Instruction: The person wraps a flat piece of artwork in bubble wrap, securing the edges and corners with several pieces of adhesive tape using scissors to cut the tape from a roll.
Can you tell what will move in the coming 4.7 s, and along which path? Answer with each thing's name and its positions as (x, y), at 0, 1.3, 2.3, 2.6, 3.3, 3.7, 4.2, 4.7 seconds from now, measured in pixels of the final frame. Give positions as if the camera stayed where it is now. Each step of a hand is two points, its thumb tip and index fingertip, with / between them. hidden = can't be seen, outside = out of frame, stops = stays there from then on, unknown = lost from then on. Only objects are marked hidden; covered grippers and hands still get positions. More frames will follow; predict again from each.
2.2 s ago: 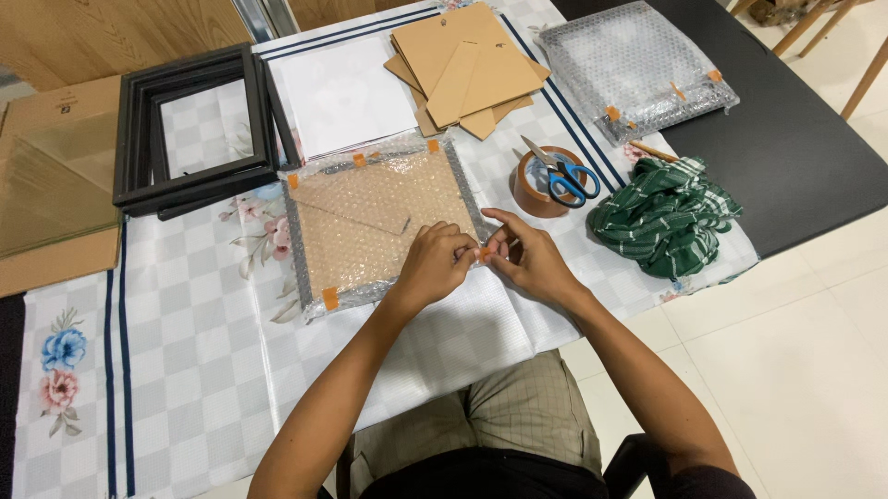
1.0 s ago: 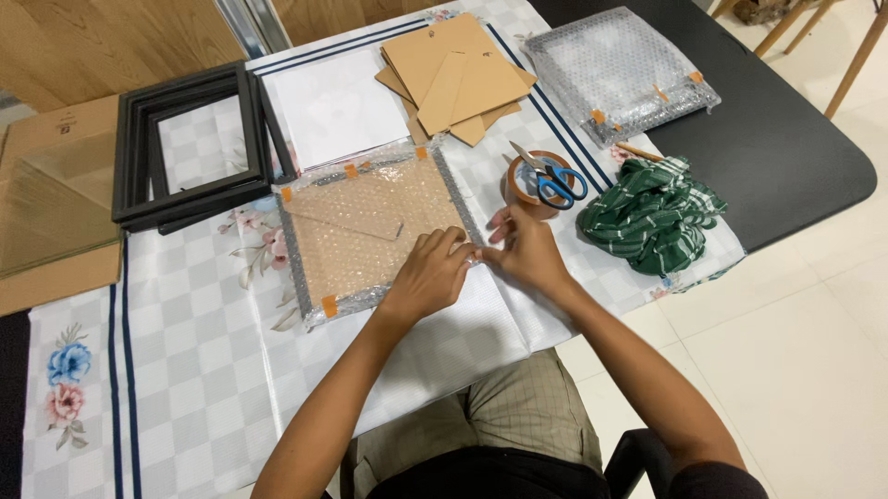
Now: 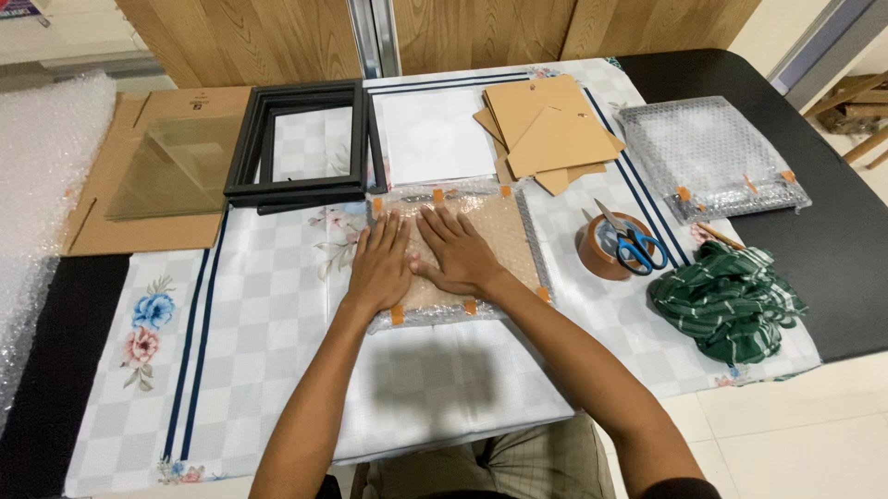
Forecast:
bubble-wrapped framed colorful artwork: (455, 254) (455, 254) (456, 178) (454, 228) (460, 242) (460, 255) stops
left hand: (415, 257)/(408, 223) (377, 223)/(367, 230) (367, 215)/(345, 194) (366, 225)/(362, 226) (372, 239)/(373, 247) (369, 256)/(379, 251) (448, 265)/(424, 220) (448, 273)/(424, 231)
right hand: (412, 268)/(416, 221) (517, 209)/(523, 191) (542, 182)/(550, 165) (533, 212)/(533, 204) (546, 215)/(543, 222) (549, 241)/(542, 241) (489, 239)/(500, 198) (482, 244)/(498, 208)

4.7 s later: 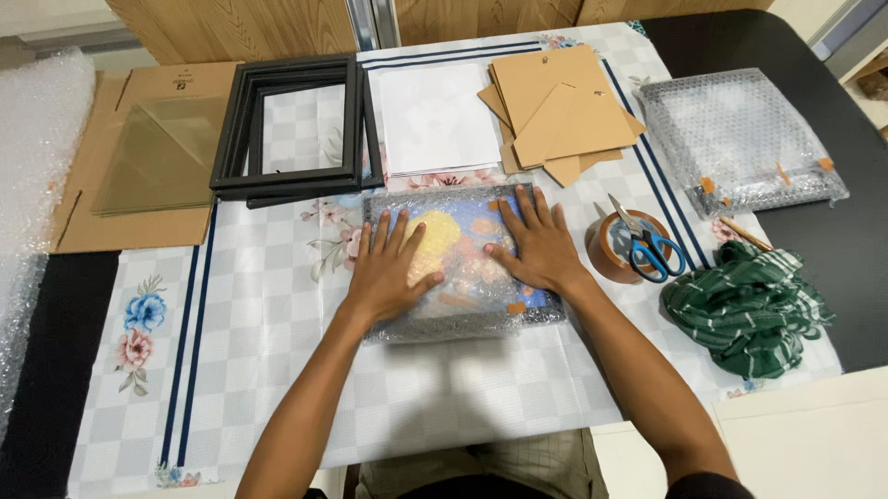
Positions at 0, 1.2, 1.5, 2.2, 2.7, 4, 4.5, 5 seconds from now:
bubble-wrapped framed colorful artwork: (459, 262) (459, 262) (459, 262) (465, 280) (463, 304) (784, 250) (795, 141) (755, 120)
left hand: (446, 277)/(422, 228) (436, 223)/(432, 191) (450, 217)/(451, 192) (437, 201)/(416, 202) (412, 216)/(399, 232) (643, 194)/(629, 199) (692, 145)/(672, 145) (675, 150)/(661, 142)
right hand: (483, 246)/(501, 204) (417, 317)/(439, 247) (486, 303)/(529, 256) (528, 339)/(557, 356) (520, 353)/(522, 349) (861, 282)/outside (852, 155)/(882, 123) (811, 137)/(832, 104)

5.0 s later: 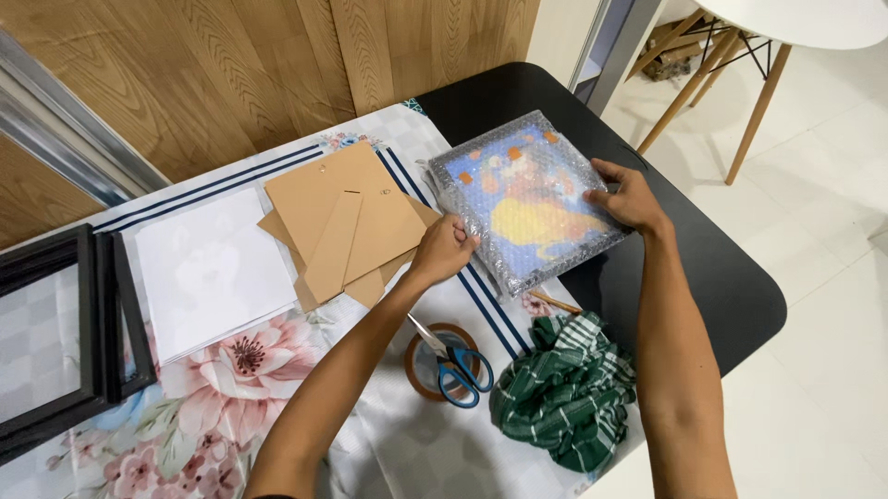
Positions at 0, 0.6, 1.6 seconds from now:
bubble-wrapped framed colorful artwork: (529, 201) (529, 202) (542, 216)
left hand: (475, 240)/(462, 231) (482, 236)/(465, 230) (423, 265)/(417, 251)
right hand: (586, 195)/(593, 160) (588, 195)/(589, 160) (506, 240)/(501, 201)

